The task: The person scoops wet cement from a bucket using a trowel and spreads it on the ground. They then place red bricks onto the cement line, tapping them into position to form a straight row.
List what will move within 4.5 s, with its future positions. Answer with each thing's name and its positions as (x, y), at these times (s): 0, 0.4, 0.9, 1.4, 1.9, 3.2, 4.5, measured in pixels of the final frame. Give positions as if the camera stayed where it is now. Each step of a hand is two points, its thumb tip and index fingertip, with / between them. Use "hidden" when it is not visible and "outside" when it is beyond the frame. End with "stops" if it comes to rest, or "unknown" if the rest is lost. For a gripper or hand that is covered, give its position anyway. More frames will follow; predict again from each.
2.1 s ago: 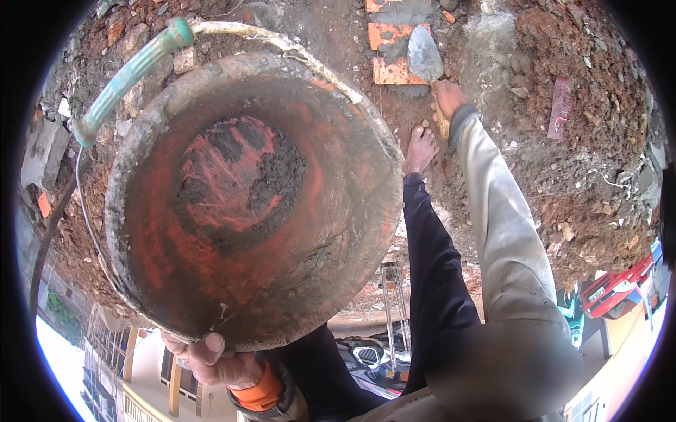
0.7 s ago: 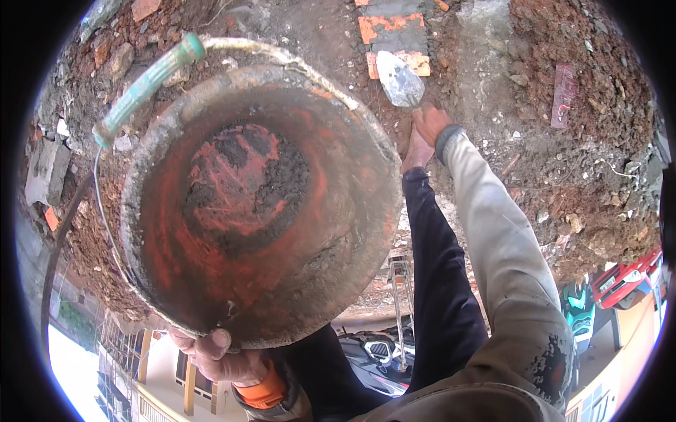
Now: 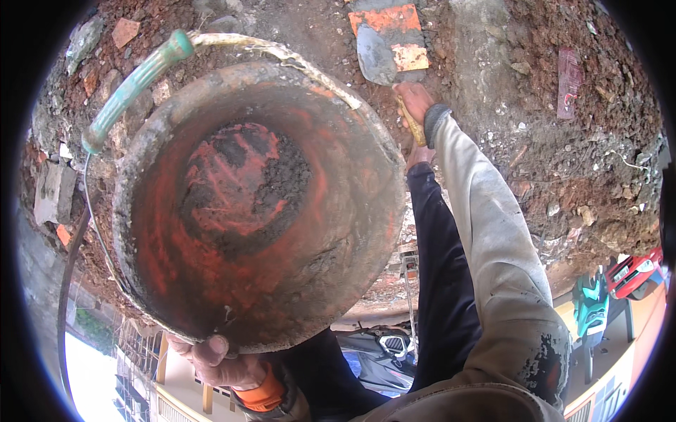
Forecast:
worn orange bucket with green handle grip: (259, 206) (256, 207) (252, 209) (245, 214) (241, 217) (231, 226) (258, 213)
trowel with wooden handle: (387, 76) (418, 72) (408, 79) (411, 79) (402, 75) (440, 68) (423, 78)
left hand: (214, 344)/(168, 294) (211, 350)/(165, 302) (211, 348)/(167, 305) (206, 348)/(164, 303) (206, 345)/(167, 309) (196, 344)/(162, 312) (213, 349)/(171, 312)
right hand: (397, 85)/(396, 95) (421, 87)/(419, 96) (431, 102)/(444, 99) (418, 99)/(429, 98) (406, 101)/(421, 100) (418, 100)/(433, 100) (438, 117)/(442, 101)

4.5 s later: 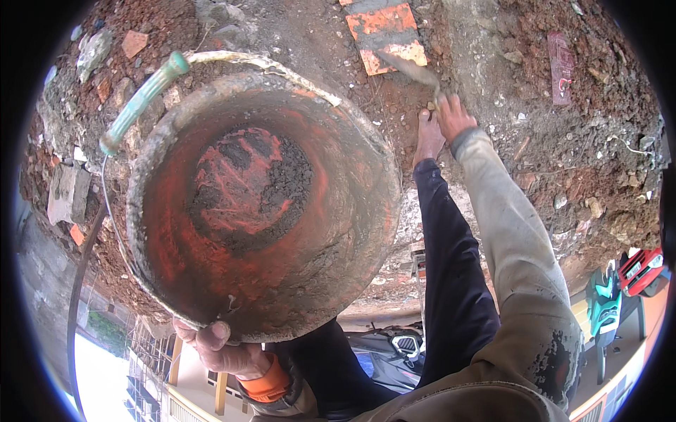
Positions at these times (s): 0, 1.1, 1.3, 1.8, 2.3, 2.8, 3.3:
worn orange bucket with green handle grip: (262, 206) hidden hidden hidden hidden hidden outside
trowel with wooden handle: (420, 76) hidden hidden hidden hidden hidden outside

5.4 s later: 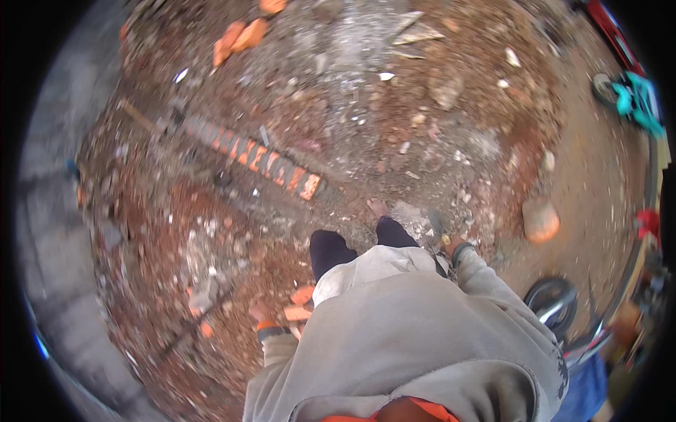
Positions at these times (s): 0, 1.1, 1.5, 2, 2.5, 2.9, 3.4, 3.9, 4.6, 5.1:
trowel with wooden handle: (439, 229) (372, 172) (317, 205) (312, 311) (332, 357) (340, 367) (334, 369) (346, 352) (417, 181) (426, 155)
bucket full of wet cement: hidden (337, 372) (337, 372) (337, 372) (337, 372) (337, 376) (319, 377) (316, 363) (347, 178) (382, 137)
left hand: (251, 293)/(252, 291) (380, 328)/(382, 325) (453, 248)/(451, 243) (393, 344)/(397, 338) (348, 369)/(358, 364) (347, 372)/(358, 368) (332, 380)/(338, 378) (325, 388)/(335, 390) (380, 190)/(387, 203) (379, 157)/(382, 160)
right hand: (435, 243)/(443, 240) (384, 155)/(385, 147) (315, 193)/(315, 187) (311, 305)/(304, 304) (333, 353)/(328, 354) (339, 366)/(342, 363) (344, 367)/(347, 361) (371, 343)/(357, 339) (438, 198)/(430, 177) (444, 176)/(444, 159)

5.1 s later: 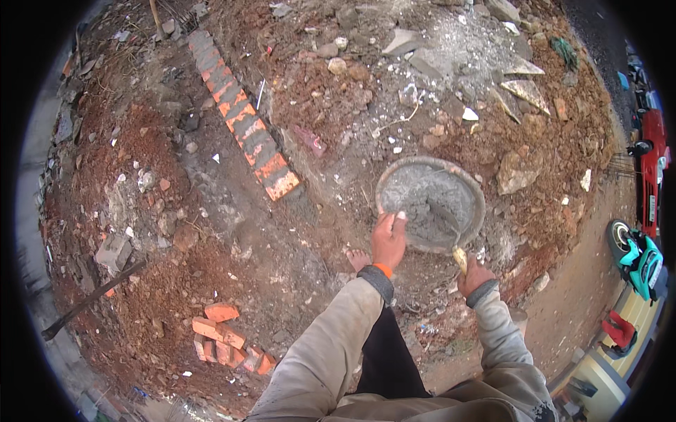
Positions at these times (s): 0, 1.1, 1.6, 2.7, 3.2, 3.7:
trowel with wooden handle: (452, 237) (437, 226) (467, 232) (463, 222) (496, 189) (493, 225)
bucket full of wet cement: (430, 204) (425, 201) (417, 204) (410, 207) (405, 206) (420, 206)
left hand: (399, 217)/(399, 221) (381, 210)/(373, 204) (376, 210)/(373, 204) (385, 214)/(379, 205) (386, 218)/(376, 207) (396, 183)/(389, 177)
right hand: (461, 274)/(471, 253) (461, 249)/(446, 250) (480, 268)/(487, 250) (482, 252)/(488, 238) (484, 235)/(486, 224) (477, 240)/(477, 236)

